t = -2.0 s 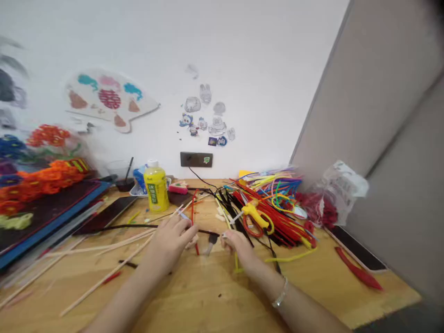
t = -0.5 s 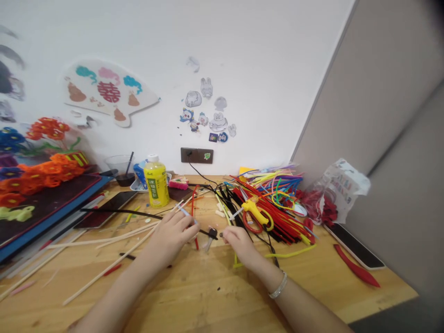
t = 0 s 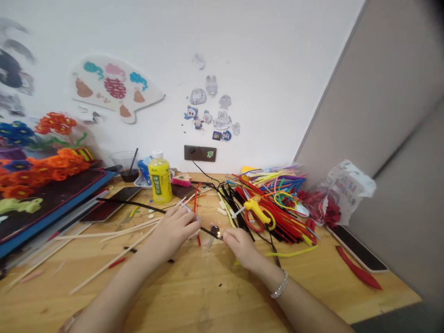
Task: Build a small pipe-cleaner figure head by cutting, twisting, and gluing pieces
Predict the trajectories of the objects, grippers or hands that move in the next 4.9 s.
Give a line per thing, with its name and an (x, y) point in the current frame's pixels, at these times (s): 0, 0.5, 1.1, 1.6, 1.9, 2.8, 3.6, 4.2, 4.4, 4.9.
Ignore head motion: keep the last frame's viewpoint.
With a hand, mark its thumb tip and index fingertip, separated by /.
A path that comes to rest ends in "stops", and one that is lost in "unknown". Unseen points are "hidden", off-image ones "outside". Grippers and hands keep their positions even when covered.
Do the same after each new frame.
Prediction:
long black pipe cleaner: (158, 210) (160, 212) (151, 217) (152, 217) (154, 217) (162, 216) (164, 217) (149, 225) (151, 223) (150, 220)
left hand: (198, 227)/(199, 227) (200, 229)/(200, 230) (199, 226)/(198, 229) (199, 226)/(198, 230) (199, 228)/(198, 230) (202, 235)/(201, 238) (209, 237)/(209, 239) (204, 236)/(210, 236) (202, 235)/(209, 237) (205, 237)/(205, 239)
right hand: (224, 234)/(230, 245) (223, 230)/(228, 244) (227, 230)/(232, 241) (225, 227)/(229, 241) (227, 223)/(227, 237) (215, 243)/(223, 247) (223, 238)/(220, 238) (236, 229)/(227, 223) (256, 212)/(259, 204) (260, 214)/(255, 206)

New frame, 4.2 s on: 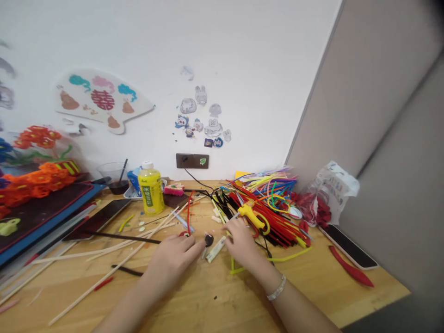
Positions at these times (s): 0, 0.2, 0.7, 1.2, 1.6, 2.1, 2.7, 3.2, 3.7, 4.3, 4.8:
long black pipe cleaner: (139, 240) (141, 238) (140, 234) (140, 234) (135, 235) (134, 234) (136, 242) (136, 249) (131, 250) (134, 252) (137, 254)
yellow glue gun: (248, 213) (247, 212) (247, 210) (275, 195) (285, 208) (281, 213) stops
red and yellow scissors: (255, 225) (255, 225) (255, 225) (255, 225) (255, 225) (255, 225) (251, 213) (249, 208) (218, 233) (211, 241) (211, 242)
left hand: (197, 247)/(203, 246) (195, 246)/(203, 247) (199, 248)/(199, 250) (202, 249)/(199, 250) (201, 247)/(199, 250) (200, 248)/(198, 251) (195, 241)/(198, 240) (194, 236)/(194, 233) (183, 228)/(186, 226) (185, 230)/(189, 234) (188, 231)/(190, 239)
right hand: (231, 237)/(222, 232) (251, 218)/(253, 209) (255, 219)/(250, 211) (271, 202)/(266, 200) (276, 215)/(275, 213) (284, 216)/(281, 219) (250, 221)/(253, 216) (250, 214)/(253, 205) (223, 255)/(222, 225) (215, 272)/(216, 233) (215, 274)/(214, 235)

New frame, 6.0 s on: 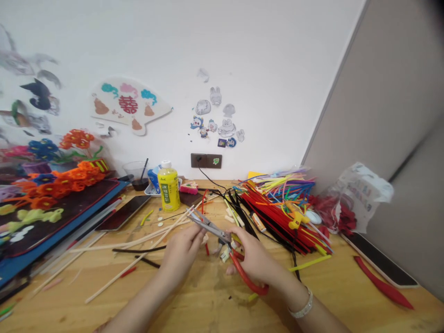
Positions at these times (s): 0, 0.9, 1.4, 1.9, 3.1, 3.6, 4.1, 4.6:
long black pipe cleaner: (158, 248) (151, 252) (153, 264) hidden (122, 291) stops
red and yellow scissors: (230, 241) (231, 236) (233, 241) (233, 241) (224, 248) (223, 249) (271, 218) (277, 223)
left hand: (204, 230)/(208, 233) (200, 223)/(193, 211) (203, 232)/(206, 238) unknown
right hand: (225, 271)/(225, 236) (230, 248)/(229, 230) (230, 257)/(227, 234) (230, 259)/(227, 234) (227, 258)/(223, 235) (227, 259)/(226, 243) (271, 223)/(274, 218) (228, 258)/(223, 245)

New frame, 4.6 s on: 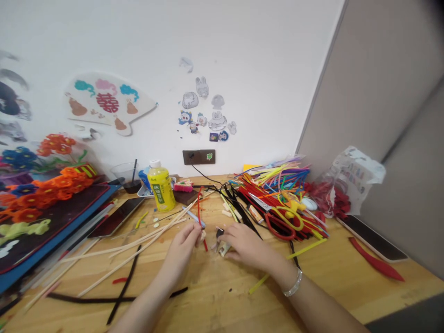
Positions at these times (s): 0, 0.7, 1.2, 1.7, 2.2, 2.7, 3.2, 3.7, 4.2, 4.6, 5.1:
white lighter: (225, 248) (231, 237) (231, 226) (225, 236) (224, 237) (223, 237) (226, 232) (224, 236) (233, 234) (230, 239) (231, 240)
left hand: (204, 227)/(199, 241) (221, 240)/(219, 251) (215, 236)/(215, 244) (214, 236)/(214, 242) (215, 237)/(216, 244) (216, 238)/(217, 243) (216, 237)/(216, 244) (216, 238)/(216, 244) (219, 239)/(220, 246) (218, 240)/(216, 248) (219, 239)/(217, 249)
right hand: (226, 253)/(221, 240) (222, 240)/(222, 242) (227, 231)/(220, 222) (224, 234)/(230, 250) (224, 238)/(231, 250) (223, 238)/(230, 250) (227, 231)/(232, 245) (223, 237)/(230, 250) (220, 238)/(222, 238) (220, 243)/(220, 246) (227, 241)/(220, 240)

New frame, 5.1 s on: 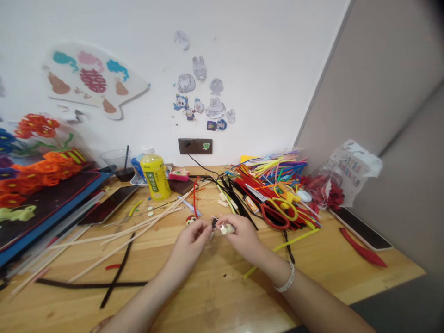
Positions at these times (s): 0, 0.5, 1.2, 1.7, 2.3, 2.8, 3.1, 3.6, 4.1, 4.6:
white lighter: (227, 228) (229, 223) (230, 222) (221, 224) (220, 226) (230, 219) (229, 226) (230, 221) (226, 229) (214, 248)
tiny black pipe-cleaner piece: (214, 224) (215, 224) (215, 224) (213, 223) (214, 224) (215, 225) (214, 226) (209, 252) (209, 252) (211, 242)
left hand: (214, 227)/(211, 237) (215, 227)/(214, 236) (215, 229)/(215, 234) (212, 226)/(212, 230) (213, 226)/(213, 231) (213, 227)/(213, 233) (214, 228)/(214, 234) (205, 248)/(208, 256) (202, 241)/(203, 249) (198, 228)/(197, 221)
right hand: (222, 230)/(215, 229) (217, 226)/(219, 229) (217, 224)/(219, 226) (220, 227)/(227, 236) (218, 229)/(223, 239) (219, 225)/(221, 226) (217, 229)/(216, 230) (223, 223)/(227, 229) (220, 233)/(218, 236) (213, 251)/(208, 251)

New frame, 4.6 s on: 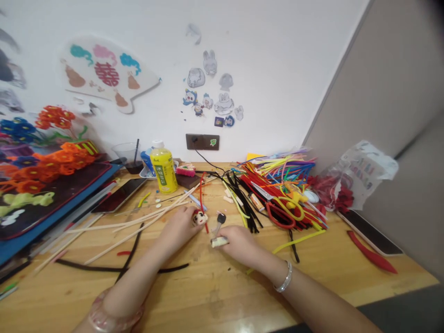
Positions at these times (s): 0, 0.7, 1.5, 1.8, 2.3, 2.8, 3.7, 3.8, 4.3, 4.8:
white lighter: (219, 241) (235, 219) (234, 219) (232, 221) (238, 216) (231, 220) (237, 215) (236, 215) (237, 218) (250, 208)
pipe-cleaner figure head: (201, 218) (209, 214) (211, 214) (209, 215) (207, 216) (210, 217) (203, 218) (202, 218) (192, 221) (190, 222)
tiny black pipe-cleaner piece: (217, 236) (221, 220) (221, 219) (221, 220) (223, 220) hidden hidden hidden hidden hidden
left hand: (204, 222)/(202, 215) (218, 221)/(209, 209) (222, 221)/(210, 210) (222, 219)/(209, 211) (219, 218)/(208, 210) (218, 219)/(209, 209) (211, 219)/(207, 210) (211, 220)/(207, 210) (197, 221)/(197, 219) unknown
right hand: (218, 244)/(213, 244) (223, 220)/(224, 224) (223, 220)/(226, 225) (222, 222)/(224, 227) (226, 217)/(225, 224) (220, 223)/(221, 230) (227, 219)/(228, 223) (227, 219)/(229, 225) (234, 219)/(233, 224) (248, 210)/(251, 211)

